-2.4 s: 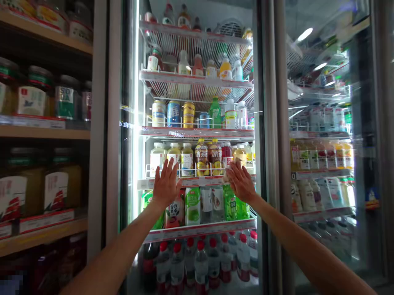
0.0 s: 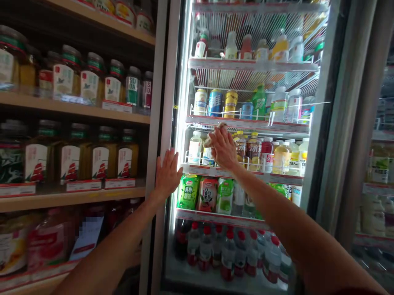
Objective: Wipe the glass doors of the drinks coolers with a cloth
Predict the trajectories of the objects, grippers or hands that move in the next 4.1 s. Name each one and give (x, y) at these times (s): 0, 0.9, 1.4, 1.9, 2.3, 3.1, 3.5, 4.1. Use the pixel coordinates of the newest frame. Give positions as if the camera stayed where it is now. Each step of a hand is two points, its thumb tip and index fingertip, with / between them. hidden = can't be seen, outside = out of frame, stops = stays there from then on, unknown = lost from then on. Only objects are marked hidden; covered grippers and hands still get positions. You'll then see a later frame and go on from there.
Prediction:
small beige cloth: (217, 137) (213, 150) (232, 189) (241, 214) (256, 204) (267, 192) (258, 186) (196, 200)
left hand: (181, 168)/(179, 153) (178, 183)/(175, 168) (211, 200)/(211, 184) (228, 210)/(230, 195) (232, 212)/(236, 196) (215, 207)/(215, 191) (199, 205)/(197, 189) (175, 207)/(172, 190)
right hand: (210, 157)/(206, 142) (207, 171)/(201, 157) (231, 197)/(224, 185) (243, 215)/(234, 205) (260, 211)/(254, 197) (259, 199)/(264, 185) (245, 196)/(247, 181) (197, 206)/(188, 196)

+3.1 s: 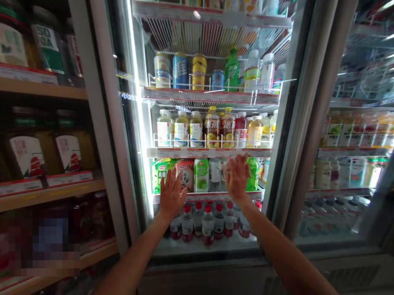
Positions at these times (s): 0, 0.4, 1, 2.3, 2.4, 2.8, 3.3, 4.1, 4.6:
small beige cloth: (236, 166) (226, 161) (164, 184) (209, 175) (211, 188) (238, 180) (270, 186) (220, 136) (220, 124)
left hand: (185, 188)/(181, 172) (168, 188)/(162, 173) (141, 194)/(134, 178) (178, 204)/(176, 187) (185, 204)/(184, 187) (206, 200)/(208, 184) (213, 194)/(217, 178) (216, 158)/(216, 139) (232, 137)/(236, 123)
right hand: (229, 174)/(232, 160) (215, 173)/(216, 158) (167, 189)/(154, 181) (205, 193)/(199, 181) (210, 198)/(203, 187) (234, 189)/(233, 176) (263, 187)/(270, 176) (222, 142)/(230, 124) (241, 141)/(252, 125)

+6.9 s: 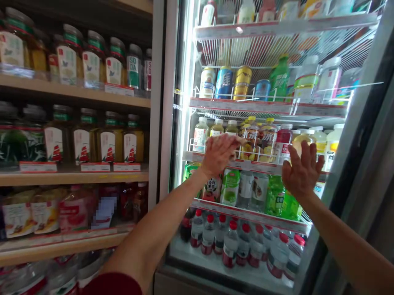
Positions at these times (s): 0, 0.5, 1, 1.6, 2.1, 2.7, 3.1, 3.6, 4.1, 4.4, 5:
small beige cloth: (223, 144) (192, 138) (188, 139) (214, 157) (216, 174) (194, 169) (206, 186) (191, 157) (217, 132) (228, 124) (272, 127)
left hand: (224, 151)/(231, 140) (205, 149)/(207, 136) (205, 149)/(205, 136) (219, 168)/(224, 158) (213, 180)/(221, 172) (204, 180)/(208, 171) (209, 196)/(216, 190) (203, 170)/(205, 158) (228, 149)/(234, 136) (237, 139)/(243, 128) (277, 142)/(288, 130)

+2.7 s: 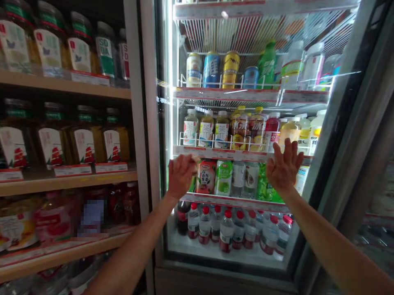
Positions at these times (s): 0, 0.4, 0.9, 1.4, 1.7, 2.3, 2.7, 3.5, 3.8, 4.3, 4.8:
small beige cloth: (187, 162) (200, 179) (182, 150) (207, 122) (218, 114) (263, 115) (308, 120) (294, 144) (273, 153) (242, 157) (220, 172)
left hand: (197, 174)/(201, 164) (203, 188)/(210, 182) (196, 163)/(197, 151) (220, 139)/(225, 126) (228, 129)/(234, 116) (268, 130)/(278, 116) (311, 137)/(323, 125) (296, 166)/(310, 158) (275, 173)/(289, 167) (245, 178)/(257, 171) (220, 184)/(230, 180)
right hand: (269, 158)/(275, 142) (258, 171)/(261, 156) (259, 171)/(263, 156) (260, 171)/(265, 155) (290, 160)/(306, 143) (323, 162)/(344, 143) (357, 162)/(391, 140) (355, 172)/(378, 150) (331, 172)/(351, 152) (297, 173)/(308, 154) (270, 177)/(276, 159)

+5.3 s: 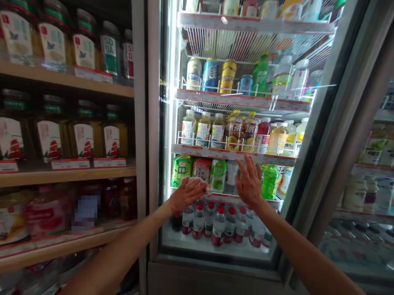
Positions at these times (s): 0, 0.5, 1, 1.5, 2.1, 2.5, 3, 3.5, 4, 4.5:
small beige cloth: (196, 186) (176, 174) (183, 150) (222, 162) (243, 164) (266, 168) (292, 173) (275, 178) (234, 187) (188, 153)
left hand: (195, 189)/(203, 186) (180, 179)/(187, 174) (190, 166)/(197, 158) (222, 172)/(231, 166) (244, 175)/(254, 171) (266, 178)/(277, 174) (290, 190)/(302, 186) (273, 191)/(284, 187) (232, 187)/(242, 185) (193, 168)/(201, 161)
right hand: (237, 175)/(239, 159) (236, 174)/(237, 158) (246, 177)/(248, 162) (260, 181)/(263, 166) (285, 188)/(293, 173) (305, 192)/(314, 177) (322, 199)/(334, 183) (313, 195)/(323, 179) (279, 186)/(285, 170) unknown

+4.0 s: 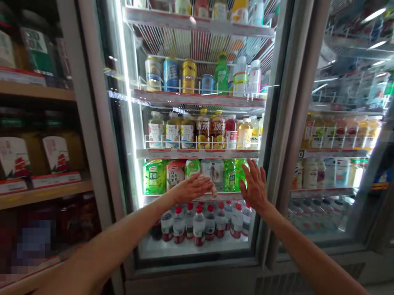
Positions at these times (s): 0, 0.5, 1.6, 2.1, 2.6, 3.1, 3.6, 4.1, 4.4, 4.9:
small beige cloth: (202, 185) (150, 157) (170, 154) (206, 152) (214, 158) (205, 173) (208, 184) (211, 189) (217, 189) (182, 196)
left hand: (201, 185)/(210, 182) (157, 172)/(166, 164) (165, 165)/(159, 149) (152, 175)/(143, 157) (155, 175)/(145, 159) (156, 182)/(146, 166) (173, 200)/(168, 185) (173, 202)/(167, 186) (171, 205)/(168, 188) (152, 211)/(150, 195)

